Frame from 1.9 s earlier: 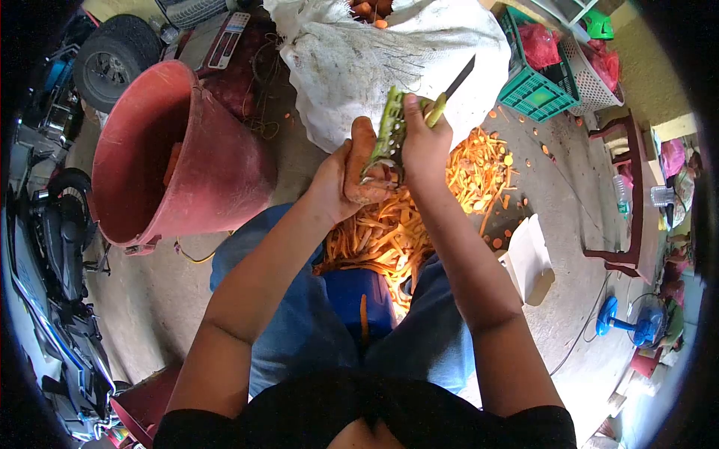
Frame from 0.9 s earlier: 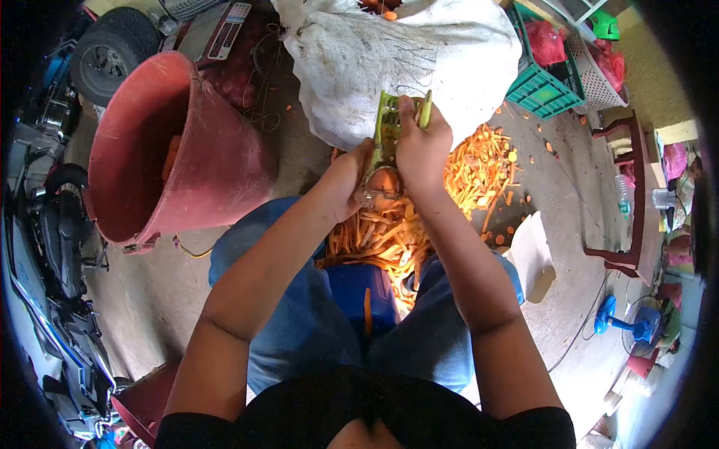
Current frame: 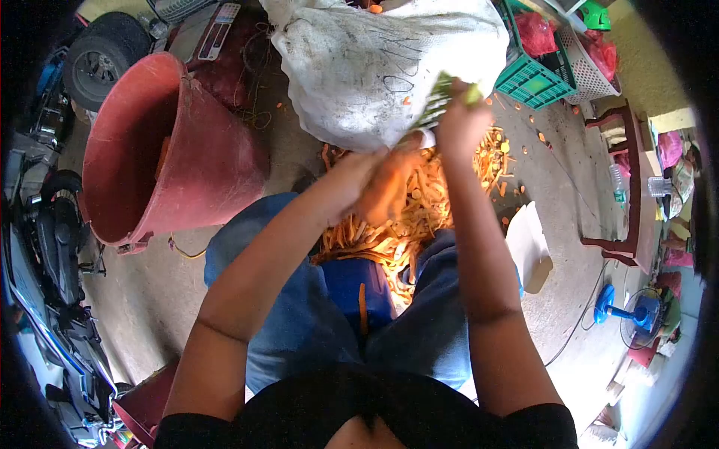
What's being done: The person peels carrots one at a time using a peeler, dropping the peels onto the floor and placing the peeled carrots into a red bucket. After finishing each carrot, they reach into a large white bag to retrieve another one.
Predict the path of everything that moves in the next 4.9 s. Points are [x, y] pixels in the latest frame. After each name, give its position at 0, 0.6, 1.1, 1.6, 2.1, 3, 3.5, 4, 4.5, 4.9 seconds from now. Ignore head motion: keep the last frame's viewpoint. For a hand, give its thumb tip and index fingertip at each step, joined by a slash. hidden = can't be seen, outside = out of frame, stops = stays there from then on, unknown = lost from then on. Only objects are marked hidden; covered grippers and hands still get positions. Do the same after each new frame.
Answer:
large orange carrot: [389, 183] [377, 176] [378, 169] [377, 182] [366, 165] [362, 154] [366, 159] [365, 150] [370, 148] [363, 151]
green peeler with grater holes: [434, 109] [379, 139] [442, 102] [406, 114] [447, 102] [414, 105] [417, 109] [417, 108] [414, 107] [409, 117]
green-handled knife: [473, 94] [420, 102] [500, 79] [448, 91] [503, 77] [474, 64] [473, 65] [473, 65] [464, 66] [454, 66]
left hand: [381, 146]/[400, 165] [365, 130]/[393, 139] [372, 134]/[388, 147] [369, 139]/[390, 154] [364, 132]/[391, 158] [358, 121]/[379, 139] [365, 125]/[385, 142] [353, 120]/[381, 135] [360, 119]/[382, 127] [354, 115]/[382, 131]
right hand: [456, 83]/[455, 92] [400, 95]/[399, 108] [470, 73]/[460, 85] [432, 85]/[432, 91] [476, 73]/[472, 84] [436, 69]/[426, 80] [435, 73]/[423, 81] [436, 71]/[425, 79] [427, 74]/[418, 80] [417, 77]/[409, 82]

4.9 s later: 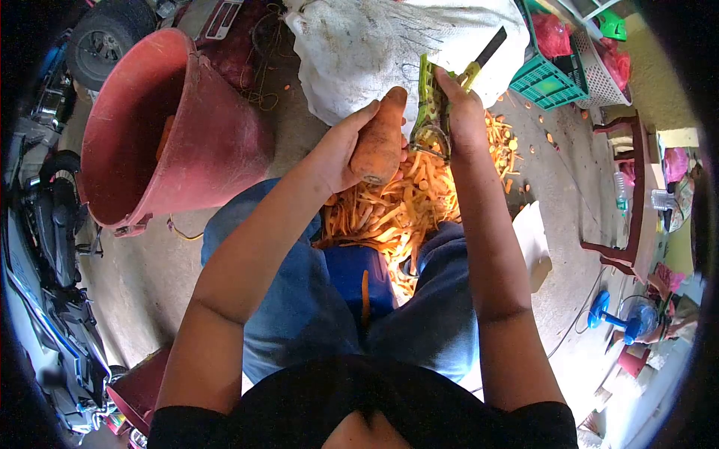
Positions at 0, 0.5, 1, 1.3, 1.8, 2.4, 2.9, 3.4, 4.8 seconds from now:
large orange carrot: [381, 139] [389, 140] [394, 142] [397, 132] [400, 124] [399, 130] [397, 151] [393, 132] [388, 113]
green peeler with grater holes: [430, 108] [419, 116] [420, 114] [431, 101] [422, 105] [459, 83] [447, 88] [445, 89] [442, 77]
green-handled knife: [480, 61] [469, 82] [482, 80] [498, 71] [486, 66] [525, 69] [488, 79] [503, 72] [497, 56]
left hand: [375, 101]/[401, 120] [387, 104]/[415, 115] [384, 111]/[409, 117] [393, 106]/[419, 100] [391, 100]/[420, 99] [401, 94]/[425, 114] [402, 111]/[422, 133] [396, 91]/[414, 110] [385, 81]/[408, 105]
right hand: [442, 68]/[432, 72] [435, 88]/[421, 91] [445, 84]/[431, 90] [456, 73]/[446, 76] [447, 69]/[435, 72] [486, 61]/[476, 68] [470, 68]/[463, 79] [473, 60]/[463, 66] [466, 53]/[455, 63]

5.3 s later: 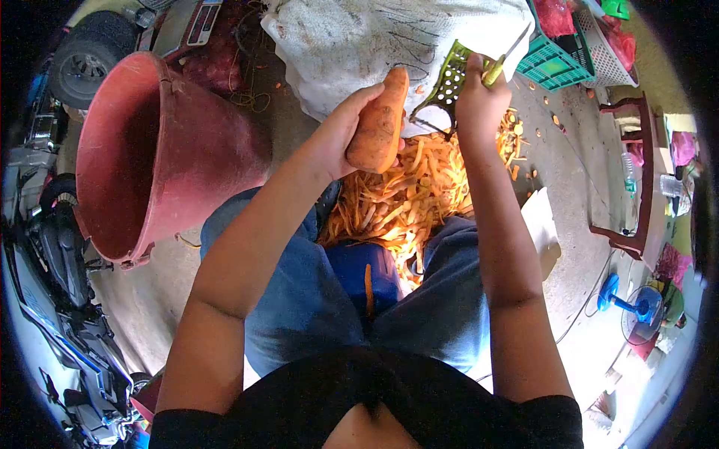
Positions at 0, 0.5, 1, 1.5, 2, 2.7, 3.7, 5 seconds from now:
large orange carrot: [380, 123] [391, 147] [385, 156] [387, 159] [404, 193] [393, 177] [394, 173] [392, 161]
green peeler with grater holes: [447, 86] [408, 119] [406, 118] [440, 106] [458, 109] [413, 141] [418, 138] [448, 120]
green-handled knife: [502, 59] [475, 71] [450, 86] [511, 78] [504, 98] [463, 111] [467, 107] [517, 93]
left hand: [377, 87]/[402, 103] [382, 110]/[411, 113] [381, 117]/[408, 135] [384, 120]/[411, 142] [413, 154]/[431, 174] [400, 132]/[425, 144] [396, 131]/[423, 144] [391, 129]/[413, 148]
right hand: [472, 58]/[467, 66] [433, 76]/[428, 85] [432, 83]/[433, 92] [467, 76]/[453, 89] [486, 88]/[481, 93] [442, 99]/[437, 108] [448, 98]/[447, 107] [484, 82]/[475, 89]

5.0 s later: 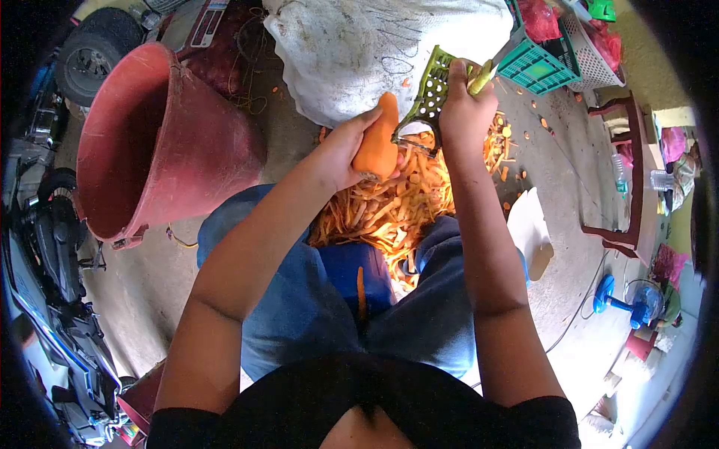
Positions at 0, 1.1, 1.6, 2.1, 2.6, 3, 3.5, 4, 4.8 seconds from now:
large orange carrot: [379, 140] [357, 103] [367, 116] [388, 139] [380, 102] [380, 109] [361, 92] [365, 97] [176, 63]
green peeler with grater holes: [428, 98] [408, 153] [411, 153] [411, 147] [412, 141] [413, 138] [404, 150] [402, 150] [387, 143]
green-handled knife: [489, 70] [385, 105] [388, 113] [350, 102] [430, 65] [420, 66] [392, 94] [397, 102] [392, 102]
left hand: [377, 110]/[398, 129] [369, 120]/[358, 102] [382, 135]/[373, 118] [411, 156]/[404, 143] [376, 109]/[369, 82] [381, 139]/[381, 108] [363, 115]/[355, 93] [364, 120]/[357, 92] [205, 64]/[174, 48]
right hand: [458, 61]/[451, 70] [403, 124]/[406, 119] [404, 126]/[406, 121] [354, 147]/[354, 135] [399, 97]/[390, 94] [402, 91]/[399, 98] [393, 115]/[402, 117] [398, 115]/[403, 117] [388, 114]/[395, 120]

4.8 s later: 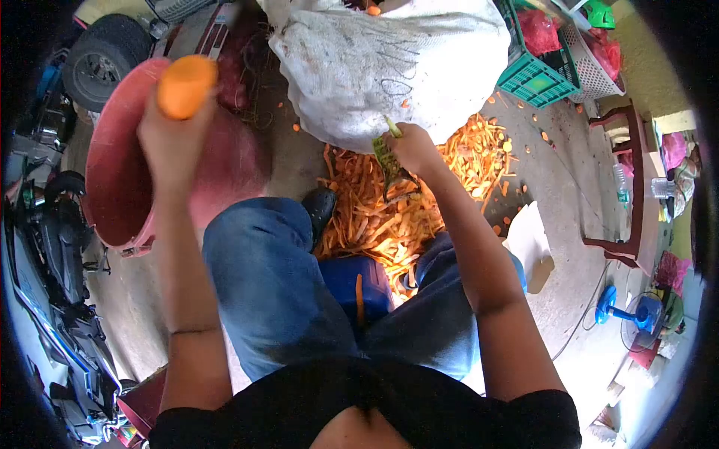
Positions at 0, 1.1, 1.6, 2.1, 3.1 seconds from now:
green peeler with grater holes: [386, 163] [408, 158] [422, 152] [417, 153] [407, 156]
left hand: [212, 90]/[182, 73] [340, 1]/outside [318, 27]/[309, 24] [323, 22]/[322, 20] [351, 22]/[353, 7]
right hand: [387, 135]/[394, 140] [410, 135]/[411, 131] [424, 132]/[423, 127] [419, 134]/[419, 128] [410, 136]/[409, 134]

